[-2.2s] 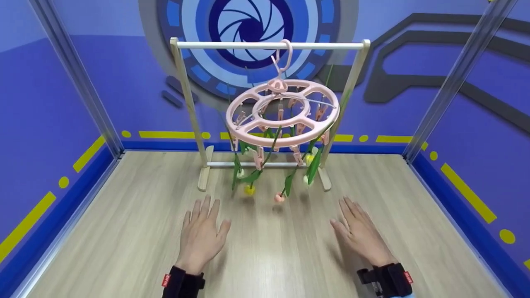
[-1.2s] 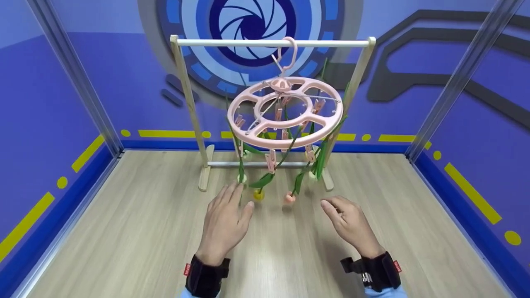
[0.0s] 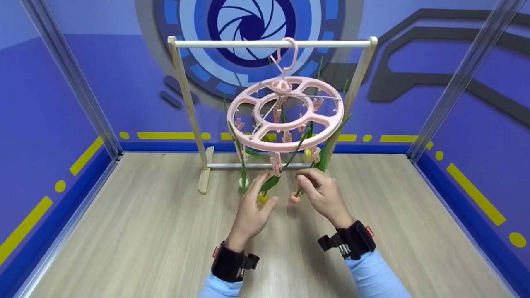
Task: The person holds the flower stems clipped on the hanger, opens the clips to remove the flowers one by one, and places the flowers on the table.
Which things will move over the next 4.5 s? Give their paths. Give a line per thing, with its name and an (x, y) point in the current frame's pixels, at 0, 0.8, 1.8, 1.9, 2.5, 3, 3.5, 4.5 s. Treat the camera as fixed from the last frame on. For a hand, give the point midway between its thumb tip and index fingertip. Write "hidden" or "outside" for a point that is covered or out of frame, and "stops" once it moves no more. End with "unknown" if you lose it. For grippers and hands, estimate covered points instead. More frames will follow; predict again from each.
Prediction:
yellow tulip: (277, 176) (277, 176) (269, 189) (268, 188) (267, 189) (265, 187) (263, 187) (256, 187)
right hand: (300, 180) (283, 170) (277, 176) (275, 176) (278, 174) (286, 171) (276, 164) (276, 168)

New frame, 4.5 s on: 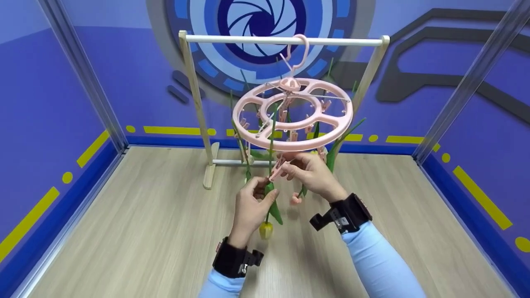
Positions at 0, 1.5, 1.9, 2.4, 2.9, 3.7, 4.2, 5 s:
yellow tulip: (270, 185) (270, 183) (270, 183) (270, 182) (269, 182) (261, 183) (248, 187) (224, 188)
left hand: (278, 189) (274, 188) (274, 188) (273, 188) (273, 189) (265, 189) (252, 193) (229, 193)
right hand: (283, 165) (284, 166) (285, 166) (287, 165) (288, 164) (292, 160) (295, 169) (304, 191)

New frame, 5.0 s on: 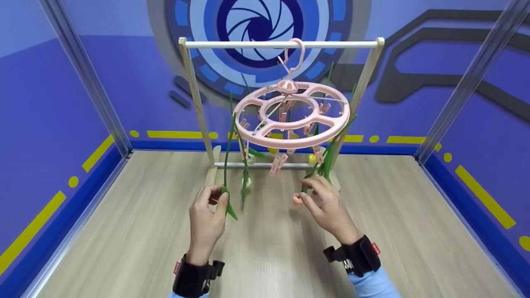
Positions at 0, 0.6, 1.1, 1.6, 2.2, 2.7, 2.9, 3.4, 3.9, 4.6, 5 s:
yellow tulip: (224, 190) (213, 187) (203, 187) (197, 193) (196, 202) (197, 209) (199, 212) (197, 213) stops
left hand: (230, 194) (216, 195) (203, 198) (197, 204) (193, 212) (192, 215) (195, 224) (192, 231) (188, 226) (210, 209) (239, 208)
right hand: (303, 192) (294, 198) (278, 203) (265, 207) (265, 209) (264, 210) (264, 211) (265, 211) (267, 210) (282, 200) (293, 195)

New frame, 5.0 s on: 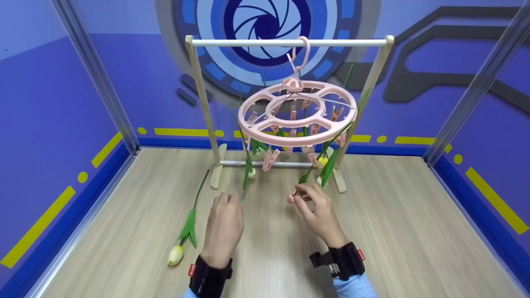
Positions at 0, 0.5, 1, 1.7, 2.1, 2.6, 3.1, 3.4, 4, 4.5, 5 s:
pink tulip: (310, 171) (310, 171) (310, 171) (310, 171) (310, 171) (310, 171) (283, 172) (284, 174) (289, 176) (294, 178) (293, 178)
left hand: (243, 206) (270, 201) (287, 196) (295, 188) (294, 188) (291, 184) (292, 185) (294, 186) (296, 192) (300, 195) (299, 196)
right hand: (297, 195) (311, 187) (317, 179) (318, 176) (310, 180) (305, 179) (300, 183) (297, 180) (300, 166) (301, 159) (299, 159)

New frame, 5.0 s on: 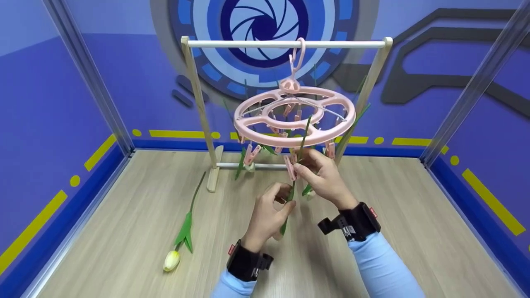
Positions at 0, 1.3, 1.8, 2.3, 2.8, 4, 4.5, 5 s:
right hand: (297, 162) (299, 161) (301, 163) (303, 163) (305, 163) stops

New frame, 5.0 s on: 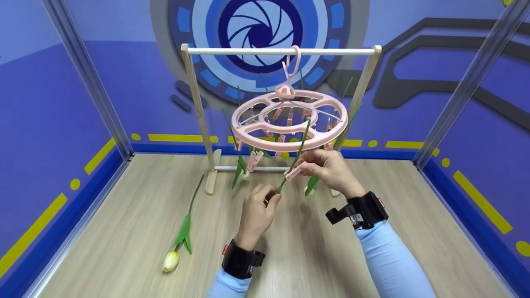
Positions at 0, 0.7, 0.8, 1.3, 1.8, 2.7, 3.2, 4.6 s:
pink tulip: (282, 184) (281, 183) (281, 182) (279, 185) (275, 186) (262, 185) (251, 189) (221, 193)
left hand: (283, 197) (281, 197) (282, 197) (280, 197) (277, 196) (265, 196) (254, 199) (226, 202)
right hand: (302, 168) (302, 167) (304, 166) (303, 167) (301, 166) (300, 164) (300, 169) (306, 200)

